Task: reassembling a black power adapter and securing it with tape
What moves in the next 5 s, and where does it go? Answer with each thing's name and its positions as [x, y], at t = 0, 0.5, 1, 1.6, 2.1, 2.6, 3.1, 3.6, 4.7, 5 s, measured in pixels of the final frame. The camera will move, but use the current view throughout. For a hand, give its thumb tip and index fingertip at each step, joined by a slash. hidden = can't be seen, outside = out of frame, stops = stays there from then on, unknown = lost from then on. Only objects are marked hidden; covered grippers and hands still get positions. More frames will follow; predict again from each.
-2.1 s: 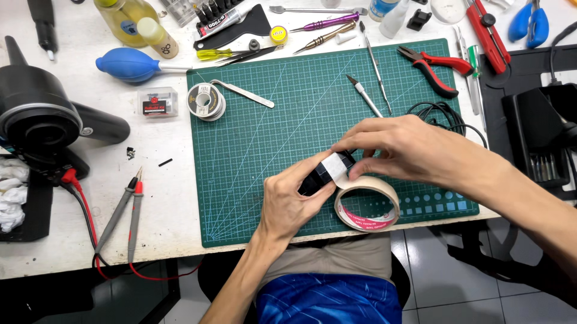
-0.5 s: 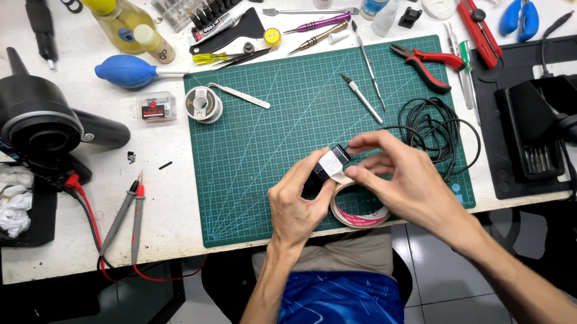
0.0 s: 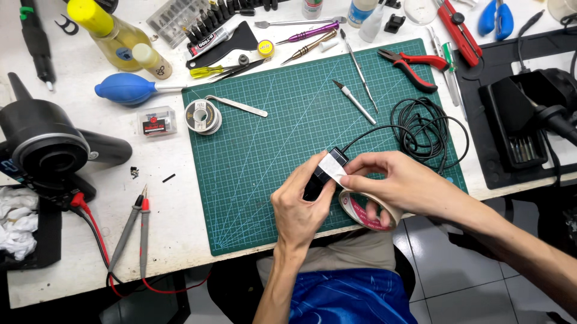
roll of masking tape: [369, 208] [379, 213] [375, 218] [369, 219] [368, 214] [367, 215] [369, 221] [363, 212] [379, 213] [381, 212]
left hand: [335, 179]/[326, 151] [337, 180]/[325, 154] [336, 180]/[324, 156] [336, 180]/[324, 154] [336, 181]/[327, 155] [347, 179]/[329, 161] [332, 177]/[330, 170] [336, 182]/[326, 159] [330, 181]/[320, 155] [328, 185]/[321, 159]
right hand: [344, 187]/[344, 189] [345, 191]/[344, 200] [342, 190]/[347, 195] [341, 185]/[353, 200] [342, 180]/[351, 193] [345, 191]/[344, 193] [344, 191]/[344, 197] [346, 192]/[354, 179] [362, 215]/[364, 179] [363, 214]/[365, 178]

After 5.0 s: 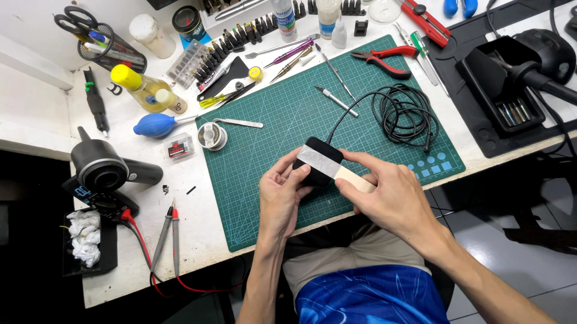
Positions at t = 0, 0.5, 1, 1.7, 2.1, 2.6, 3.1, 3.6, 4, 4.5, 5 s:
black power adapter with cable: [317, 162] [324, 164] [325, 165] [321, 180] [311, 179] [311, 176] [310, 174] [310, 177] [307, 177] [308, 177] [316, 171]
roll of masking tape: [357, 184] [358, 180] [366, 194] [344, 180] [325, 152] [306, 139] [300, 137] [299, 141] [306, 150] [322, 153] [347, 190]
left hand: [309, 168]/[304, 149] [318, 153]/[317, 147] [317, 148]/[325, 149] [338, 185]/[330, 154] [331, 179]/[320, 161] [330, 176]/[321, 162] [326, 171]/[315, 156] [324, 172]/[313, 154] [323, 172]/[312, 154] [323, 173]/[311, 154] [325, 176]/[313, 156]
right hand: [336, 185]/[339, 157] [337, 178]/[343, 152] [335, 167]/[345, 172] [329, 154]/[360, 170] [334, 119]/[348, 153] [308, 140]/[313, 159] [306, 129]/[307, 149] [298, 129]/[295, 148] [307, 141]/[304, 160] [326, 172]/[334, 166] [361, 196]/[362, 193]

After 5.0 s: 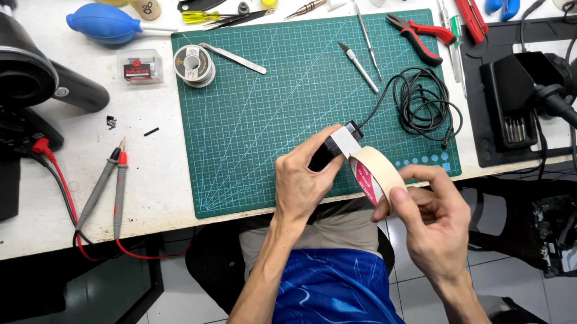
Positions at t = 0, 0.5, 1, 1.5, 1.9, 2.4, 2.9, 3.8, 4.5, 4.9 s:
black power adapter with cable: [334, 147] [337, 147] [339, 146] [341, 145] [341, 143] [347, 137] [344, 144] [346, 140] [345, 142] [341, 147]
roll of masking tape: [377, 178] [375, 182] [371, 180] [366, 184] [366, 181] [364, 172] [367, 178] [381, 171] [385, 182] [387, 186]
left hand: [344, 155]/[337, 128] [344, 154]/[340, 128] [345, 155]/[342, 128] [347, 157]/[343, 126] [345, 162]/[338, 127] [346, 150]/[339, 124] [351, 153]/[346, 120] [354, 151]/[349, 122] [350, 153]/[348, 122] [352, 155]/[342, 125]
right hand: [396, 190]/[393, 185] [377, 185]/[365, 157] [367, 191]/[350, 144] [373, 162]/[359, 134] [365, 146]/[355, 121] [364, 126]/[355, 121] [363, 129]/[358, 119] [360, 136]/[358, 118] [365, 162]/[363, 158] [352, 153]/[354, 174]

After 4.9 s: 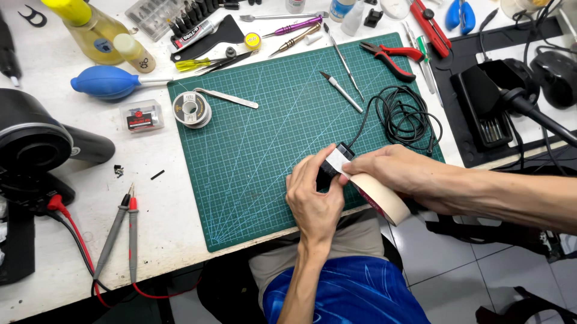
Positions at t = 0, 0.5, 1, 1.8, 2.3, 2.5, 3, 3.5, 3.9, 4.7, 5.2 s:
black power adapter with cable: [334, 165] [334, 163] [332, 163] [328, 159] [328, 162] [326, 158] [322, 148] stops
roll of masking tape: [380, 198] [377, 204] [371, 204] [368, 203] [363, 196] [354, 198] [350, 187] stops
left hand: [345, 171]/[332, 146] [342, 173]/[331, 147] [342, 176]/[334, 147] [348, 152]/[342, 159] [347, 188]/[347, 150] [344, 179]/[341, 147] [337, 169]/[358, 153] [335, 167]/[351, 148] [328, 162]/[332, 134] [227, 177]/[229, 156] [237, 171]/[240, 157]
right hand: [344, 171]/[349, 190] [342, 174]/[345, 196] [354, 176]/[345, 183] [352, 178]/[347, 188] [356, 181]/[346, 184] [353, 177]/[349, 180] [354, 167]/[359, 170] [352, 162]/[357, 173] [347, 164]/[349, 172] [399, 133]/[381, 149] [378, 118]/[374, 116]

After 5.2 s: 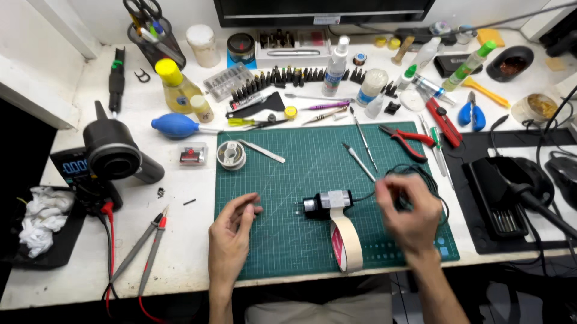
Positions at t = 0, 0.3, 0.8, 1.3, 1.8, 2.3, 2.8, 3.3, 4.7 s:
black power adapter with cable: [327, 202] [327, 202] [327, 202] [331, 202] [333, 203] [334, 203] [333, 200] [337, 204] [352, 197]
roll of masking tape: [345, 244] [345, 244] [344, 241] [347, 243] [347, 246] [347, 245] [344, 245] [261, 216] [263, 211]
silver craft knife: [360, 163] [358, 155] [365, 208] [358, 213] [387, 218] [357, 214] [396, 219] hidden [385, 223]
left hand: [252, 208]/[257, 196] [333, 255]/[312, 227] [366, 248]/[322, 214] [368, 249]/[332, 194] [368, 253]/[331, 192] [368, 254]/[330, 192] [365, 260]/[331, 193] [291, 225]/[248, 176] [349, 211]/[346, 190]
right hand: [378, 184]/[376, 183] [353, 156]/[365, 154] [369, 217]/[362, 204] [361, 219]/[362, 209] [388, 228]/[381, 213] [364, 225]/[362, 217] [396, 237]/[392, 222] [351, 220]/[348, 186] [383, 242]/[411, 223]

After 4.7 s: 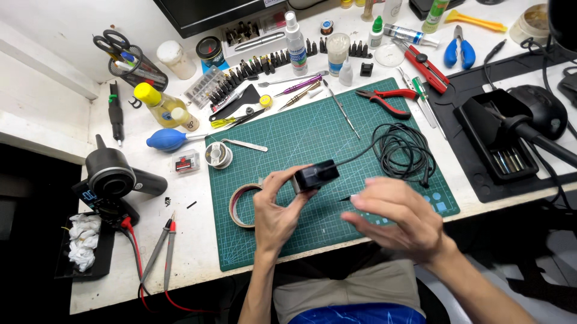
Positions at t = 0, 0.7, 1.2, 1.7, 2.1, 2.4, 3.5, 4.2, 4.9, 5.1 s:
black power adapter with cable: [315, 176] [330, 186] [331, 179] [328, 174] [335, 169] [324, 175] [342, 187] [327, 176] [327, 192] [322, 193]
left hand: [316, 189]/[308, 169] [333, 201]/[321, 173] [335, 189]/[323, 170] [330, 179]/[321, 161] [334, 173]/[311, 144] [313, 166]/[314, 152] [342, 200]/[329, 175] [318, 189]/[313, 167] [336, 209]/[324, 180] [330, 209]/[322, 181]
right hand: [341, 213]/[357, 190] [340, 198]/[338, 173] [342, 186]/[339, 169] [338, 178]/[337, 161] [339, 147]/[335, 136] [353, 174]/[343, 149] [351, 196]/[348, 174] [334, 200]/[341, 150] [346, 205]/[338, 176] [342, 214]/[339, 177]

